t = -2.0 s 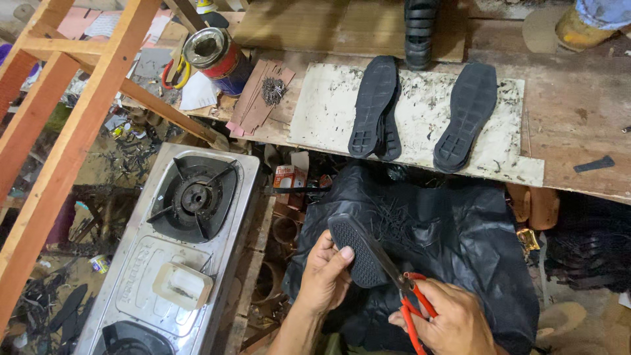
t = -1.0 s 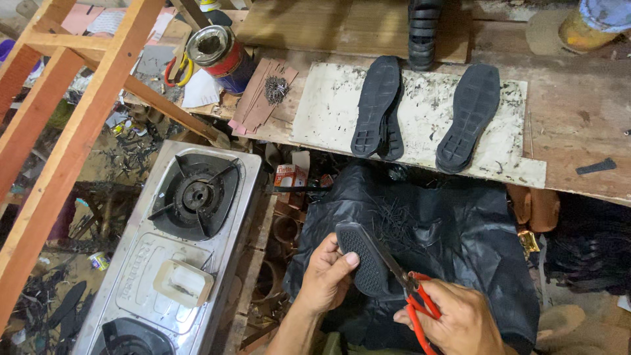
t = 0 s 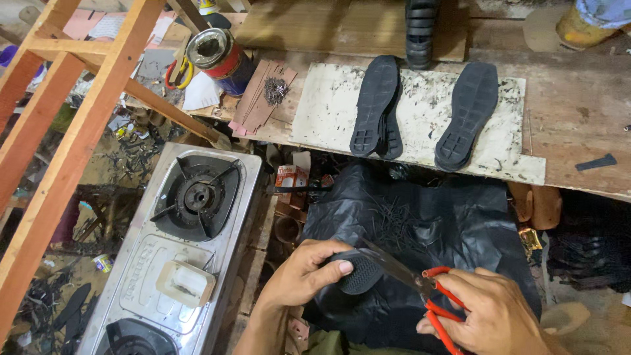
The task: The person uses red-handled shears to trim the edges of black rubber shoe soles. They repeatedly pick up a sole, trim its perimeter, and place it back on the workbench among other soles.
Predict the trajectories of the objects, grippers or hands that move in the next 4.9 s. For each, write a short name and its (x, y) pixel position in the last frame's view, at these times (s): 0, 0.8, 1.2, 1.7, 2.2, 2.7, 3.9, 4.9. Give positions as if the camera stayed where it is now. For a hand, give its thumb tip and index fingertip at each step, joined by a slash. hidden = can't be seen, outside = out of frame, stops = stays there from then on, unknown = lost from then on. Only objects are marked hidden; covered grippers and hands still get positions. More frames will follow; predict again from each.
red-handled shears: (424, 287) (424, 251) (418, 274) (418, 289) (420, 295) (417, 296) (408, 297) (414, 301)
black rubber shoe sole: (357, 271) (390, 272) (367, 255) (339, 240) (337, 242) (336, 243) (337, 247) (342, 253)
left hand: (348, 267)/(357, 261) (382, 300)/(386, 277) (366, 267)/(366, 247) (340, 250)/(336, 228) (339, 254)/(334, 228) (339, 257)/(334, 228) (347, 259)/(332, 221) (353, 272)/(346, 235)
right hand: (424, 332)/(432, 279) (408, 278)/(419, 268) (402, 298)/(418, 288) (410, 332)/(420, 282) (413, 335)/(423, 290) (414, 338)/(421, 290) (399, 337)/(409, 286) (407, 338)/(413, 297)

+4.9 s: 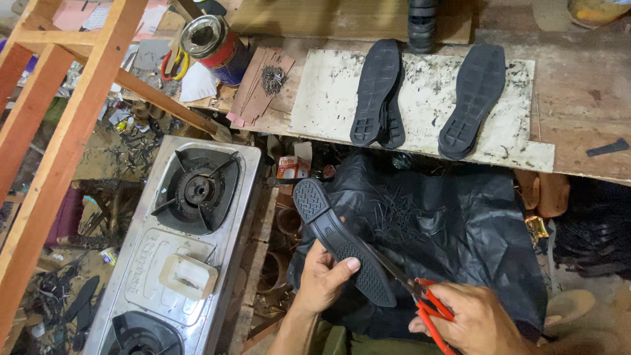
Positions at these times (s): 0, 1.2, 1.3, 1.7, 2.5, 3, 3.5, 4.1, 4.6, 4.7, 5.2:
red-handled shears: (418, 291) (409, 273) (413, 277) (438, 298) (437, 300) (453, 278) (410, 272) (422, 260) (459, 253) (465, 247) (429, 265)
black rubber shoe sole: (344, 244) (365, 258) (363, 262) (359, 271) (363, 279) (342, 250) (351, 250) (395, 269) (394, 259) (401, 257) (397, 270)
left hand: (356, 263)/(348, 225) (361, 262)/(370, 242) (357, 264)/(366, 242) (353, 278)/(367, 250) (360, 290)/(361, 266) (340, 251)/(350, 217) (338, 220)/(350, 216) (403, 296)/(389, 251) (386, 245)/(388, 212) (387, 255)/(384, 217) (387, 237)/(392, 221)
right hand: (411, 328)/(417, 287) (397, 313)/(411, 267) (403, 321)/(416, 271) (443, 346)/(451, 314) (446, 347)/(450, 307) (442, 312)/(461, 287) (404, 304)/(416, 271) (410, 278)/(428, 266) (442, 273)/(457, 265) (444, 273)/(457, 259) (416, 296)/(422, 270)

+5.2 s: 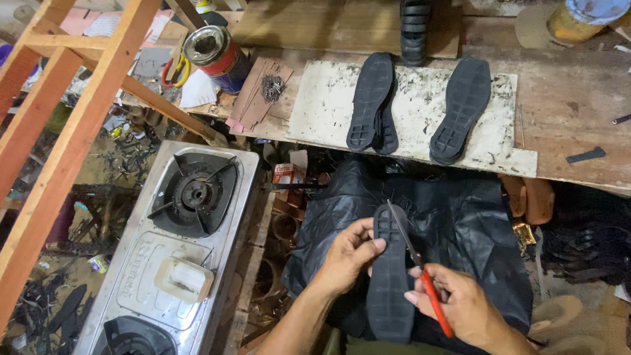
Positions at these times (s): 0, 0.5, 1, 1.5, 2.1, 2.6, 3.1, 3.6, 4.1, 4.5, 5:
red-handled shears: (422, 269) (443, 267) (455, 257) (444, 259) (440, 261) (440, 260) (440, 257) (428, 280) (422, 290) (417, 294) (412, 296)
black rubber shoe sole: (390, 273) (366, 283) (400, 175) (453, 114) (460, 114) (463, 109) stops
black rubber shoe sole: (371, 101) (371, 101) (371, 101) (371, 101) (371, 101) (371, 101) (369, 114) (353, 200) (354, 217) (342, 224) (342, 226)
left hand: (381, 242)/(386, 226) (375, 254)/(382, 222) (368, 166)/(367, 138) (426, 134)/(413, 135) (446, 169)/(440, 140) (423, 147)/(409, 121) (349, 169)/(349, 145) (358, 222)/(351, 190) (362, 246)/(357, 210) (355, 238)/(351, 214) (353, 237)/(347, 210)
right hand: (409, 299)/(415, 274) (440, 296)/(446, 266) (443, 270)/(450, 271) (431, 275)/(442, 271) (426, 277)/(440, 269) (427, 276)/(441, 266) (431, 273)/(439, 264) (421, 308)/(429, 285) (411, 319)/(423, 288) (408, 320)/(419, 301) (405, 324)/(410, 294)

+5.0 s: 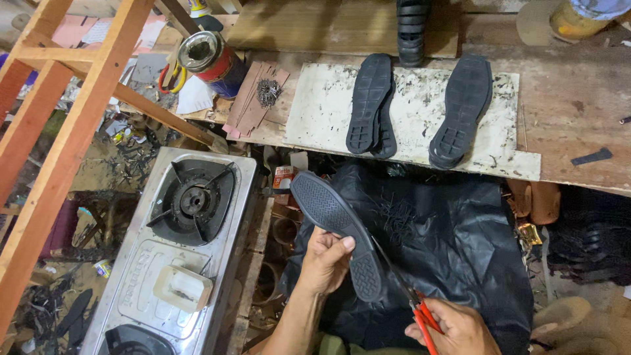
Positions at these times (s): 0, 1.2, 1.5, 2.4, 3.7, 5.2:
red-handled shears: (415, 301) (413, 299) (419, 293) (410, 284) (418, 289) (437, 285)
black rubber shoe sole: (340, 232) (369, 263) (369, 262) (368, 262) (366, 272) (346, 259)
left hand: (352, 243)/(346, 215) (374, 276)/(375, 247) (373, 274)/(373, 246) (362, 263)/(359, 231) (360, 269)/(367, 249) (341, 249)/(345, 238)
right hand: (407, 330)/(412, 299) (410, 322)/(411, 298) (415, 322)/(416, 309) (397, 317)/(412, 275) (412, 328)/(422, 287) (431, 326)/(436, 282)

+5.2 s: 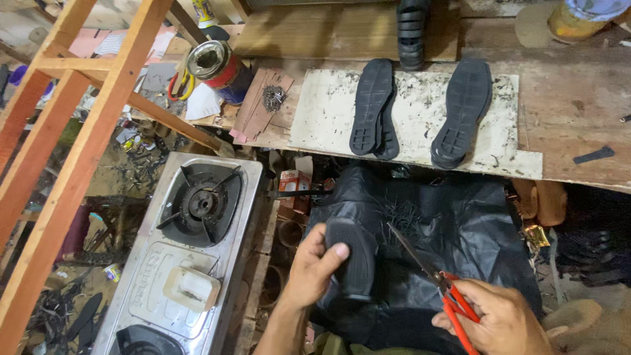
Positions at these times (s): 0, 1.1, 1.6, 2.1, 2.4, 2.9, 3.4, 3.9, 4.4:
red-handled shears: (443, 286) (421, 292) (435, 283) (481, 253) (440, 273) (423, 289) (431, 310) (422, 305) (425, 309)
black rubber shoe sole: (351, 258) (374, 276) (381, 287) (419, 273) (366, 247) (344, 245) (335, 250) (350, 262) (353, 263)
left hand: (347, 250)/(350, 238) (361, 265)/(363, 247) (378, 285)/(383, 268) (411, 326)/(432, 304) (369, 256)/(373, 237) (347, 253)/(344, 229) (339, 261)/(334, 235) (353, 275)/(356, 252) (355, 279)/(356, 253)
right hand: (438, 327)/(442, 284) (413, 333)/(426, 286) (423, 321)/(434, 285) (444, 284)/(450, 269) (420, 303)/(432, 279) (408, 328)/(424, 274) (426, 350)/(431, 305) (418, 347)/(427, 299) (422, 350)/(429, 305)

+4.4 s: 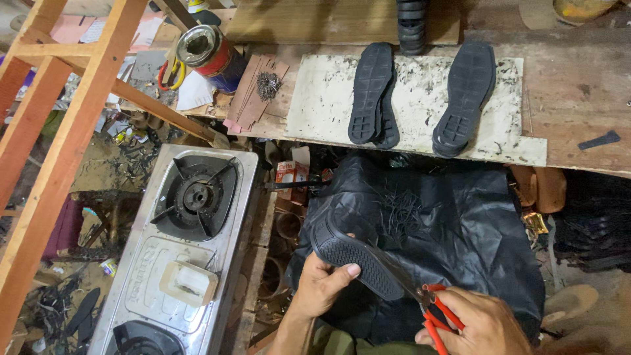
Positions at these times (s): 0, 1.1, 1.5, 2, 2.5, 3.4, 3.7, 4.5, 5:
red-handled shears: (425, 298) (424, 300) (415, 299) (415, 299) (412, 294) (408, 277) (430, 295) (426, 294) (447, 307)
black rubber shoe sole: (352, 253) (364, 253) (357, 263) (374, 272) (361, 253) (369, 259) (359, 261) (367, 275) (367, 280)
left hand: (354, 269)/(355, 243) (355, 252)/(358, 233) (354, 254)/(350, 231) (370, 268)/(369, 245) (336, 230)/(348, 215) (356, 255)/(367, 243) (347, 265)/(359, 249) (358, 276)/(370, 258) (357, 285)/(367, 260)
right hand: (421, 338)/(429, 294) (417, 322)/(427, 310) (415, 330)/(417, 304) (417, 323)/(414, 301) (408, 327)/(415, 303) (399, 317)/(410, 270) (428, 335)/(434, 294) (420, 339)/(431, 282) (452, 354)/(465, 327)

